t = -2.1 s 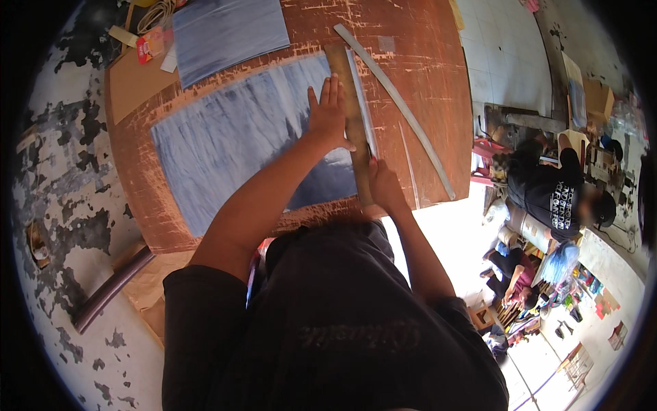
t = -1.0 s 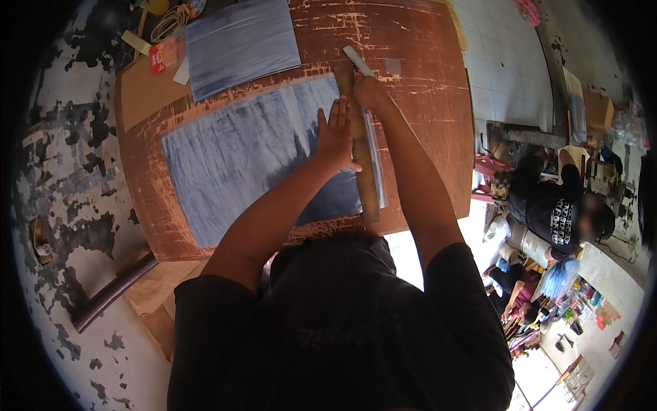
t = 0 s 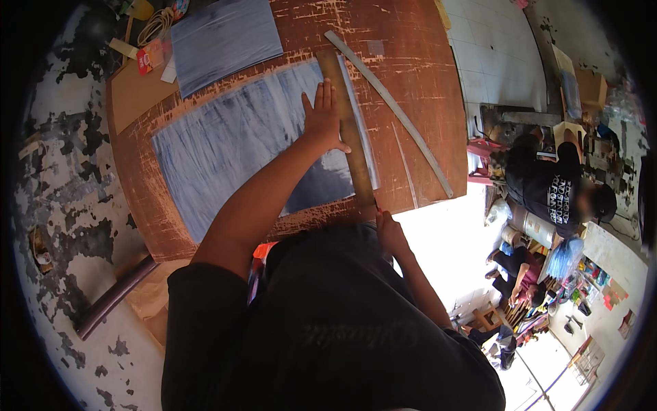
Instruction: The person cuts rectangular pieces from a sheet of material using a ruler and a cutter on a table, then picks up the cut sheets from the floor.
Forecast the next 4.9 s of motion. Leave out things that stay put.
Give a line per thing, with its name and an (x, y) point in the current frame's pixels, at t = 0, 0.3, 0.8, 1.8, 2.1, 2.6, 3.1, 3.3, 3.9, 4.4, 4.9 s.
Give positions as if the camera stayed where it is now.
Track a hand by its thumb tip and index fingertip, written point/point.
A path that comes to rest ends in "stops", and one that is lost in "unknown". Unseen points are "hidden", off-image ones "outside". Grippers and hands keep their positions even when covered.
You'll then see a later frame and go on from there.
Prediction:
red utility cutter: (378, 210) (368, 118) (340, 60) (384, 187) (343, 68) (349, 92) (377, 208) (381, 202) (336, 58) (366, 154) (383, 201)
right hand: (378, 211)/(381, 219) (374, 123)/(374, 132) (336, 63)/(343, 70) (385, 193)/(385, 187) (338, 72)/(345, 79) (342, 99)/(351, 101) (378, 208)/(381, 217) (383, 209)/(386, 212) (333, 56)/(341, 68) (367, 154)/(370, 165) (387, 208)/(383, 201)

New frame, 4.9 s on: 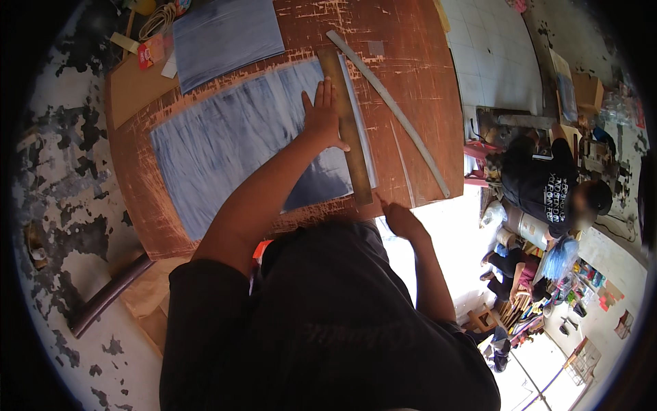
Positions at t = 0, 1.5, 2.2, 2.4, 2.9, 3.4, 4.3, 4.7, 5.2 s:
red utility cutter: (381, 200) (376, 204) (338, 57) (343, 59) (371, 180) (368, 126) (349, 90) (374, 190) (370, 135)
right hand: (384, 207)/(381, 201) (378, 214)/(380, 214) (335, 55)/(341, 67) (339, 61)/(346, 78) (372, 181)/(373, 193) (371, 128)/(373, 138) (344, 89)/(354, 107) (370, 191)/(373, 196) (373, 136)/(376, 147)

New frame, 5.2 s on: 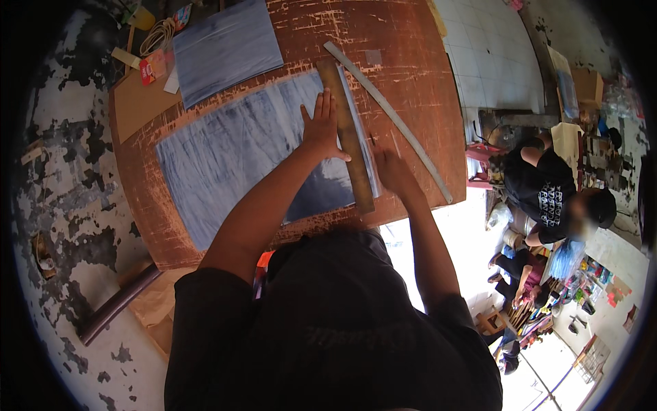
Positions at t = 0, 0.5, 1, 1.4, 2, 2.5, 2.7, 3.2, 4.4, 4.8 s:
wide brown ruler: (349, 135) (350, 133) (351, 136) (332, 142) (304, 153) (304, 153) (304, 153) (304, 153) (331, 156) (338, 166)
red utility cutter: (374, 146) (342, 67) (369, 162) (396, 185) (408, 173) (410, 280) (405, 294) (409, 226) (384, 197) (389, 208)
thin blue plastic strip: hidden hidden hidden (360, 130) (387, 131) (416, 245) (405, 258) hidden hidden hidden
right hand: (377, 147)/(379, 157) (338, 64)/(346, 80) (367, 162)/(372, 171) (383, 195)/(394, 193) (398, 188)/(407, 185) (398, 285)/(400, 281) (393, 294)/(400, 293) (399, 226)/(404, 234) (373, 209)/(380, 208) (378, 222)/(382, 217)

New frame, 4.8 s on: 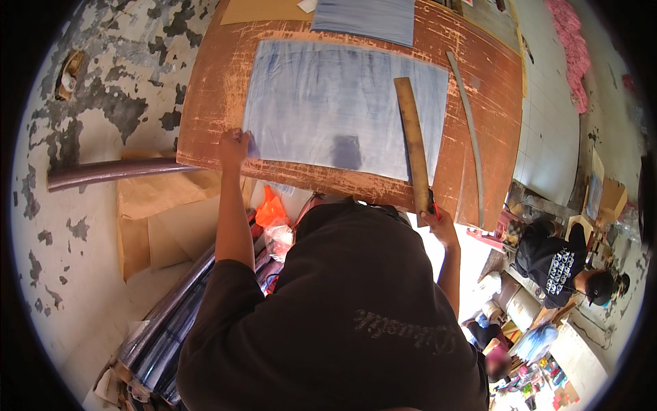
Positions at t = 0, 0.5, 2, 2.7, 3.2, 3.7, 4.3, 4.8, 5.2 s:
wide brown ruler: (414, 146) (418, 174) (431, 160) (398, 126) stops
red utility cutter: (434, 206) (442, 232) (447, 207) (422, 150) (404, 142) stops
large blue plastic sheet: (344, 107) (343, 107) (336, 124) (347, 119) (343, 122) stops
small blue sheet stack: (363, 17) (363, 17) (363, 17) (363, 17) (363, 17) (363, 17) (366, 13) (354, 12) (345, 9)
left hand: (249, 133)/(241, 132) (257, 105)/(241, 109) (249, 138)/(248, 152) (280, 104)/(262, 100) (382, 102)/(361, 79) (386, 103)/(369, 81) (393, 104)/(377, 82) stops
right hand: (422, 213)/(424, 212) (429, 238)/(429, 237) (432, 212)/(435, 210) (421, 158)/(424, 149) (412, 74)/(414, 71) (399, 28)/(406, 36) (400, 32)/(399, 36) (384, 33)/(388, 39) (380, 24)/(378, 29)

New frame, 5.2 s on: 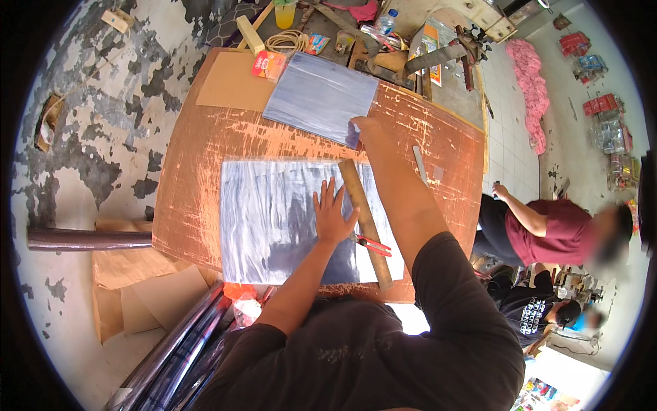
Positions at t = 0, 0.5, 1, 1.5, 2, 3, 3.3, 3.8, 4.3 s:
large blue plastic sheet: (310, 222) (310, 222) (310, 222) (310, 222) (310, 222) (310, 222) (314, 219) (307, 217) (324, 228)
small blue sheet stack: (320, 100) (305, 97) (372, 108) (494, 179) (491, 148) (473, 147) stops
long steel ruler: (420, 164) (420, 164) (420, 164) (420, 164) (420, 164) (455, 228) (484, 221) (477, 217) (477, 217)
left hand: (357, 208)/(343, 186) (353, 209)/(340, 187) (351, 204)/(341, 185) (317, 202)/(311, 189) (253, 317)/(241, 309) (222, 240)/(198, 238) (229, 239)/(207, 240) (226, 240)/(205, 239) (246, 270)/(229, 277)
right hand: (352, 117)/(350, 121) (340, 100)/(338, 105) (405, 119)/(394, 118) (495, 185)/(487, 180) (480, 149)/(469, 144) (436, 246)/(439, 241) (460, 227)/(462, 223) (422, 233)/(432, 221) (388, 260)/(391, 243)

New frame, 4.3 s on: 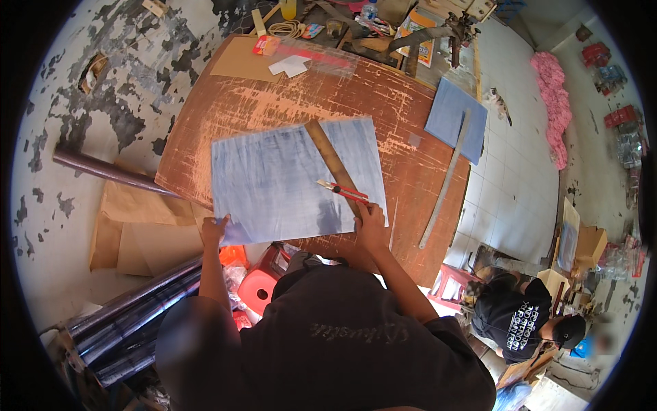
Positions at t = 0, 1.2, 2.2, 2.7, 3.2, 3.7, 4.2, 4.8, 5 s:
wide brown ruler: (341, 174) (338, 119) (341, 149) (346, 168) (342, 174) (374, 168) (381, 164) stops
red utility cutter: (345, 191) (349, 128) (345, 154) (347, 172) (371, 195) (364, 208) stops
large blue plastic sheet: (299, 180) (326, 173) (330, 164) (334, 163) (330, 168) stops
left hand: (229, 216)/(214, 221) (338, 256)/(341, 264) (319, 225)/(317, 195) (309, 224)/(311, 193) (337, 182)/(343, 151) (372, 161)/(384, 132) (381, 149)/(391, 117) stops
right hand: (357, 220)/(360, 202) (362, 134)/(362, 125) (349, 167)/(365, 154) (344, 183)/(359, 176) (356, 204)/(369, 208) (357, 216)/(371, 215) (364, 208)/(375, 211) (365, 214)/(374, 216) (366, 213)/(375, 215)

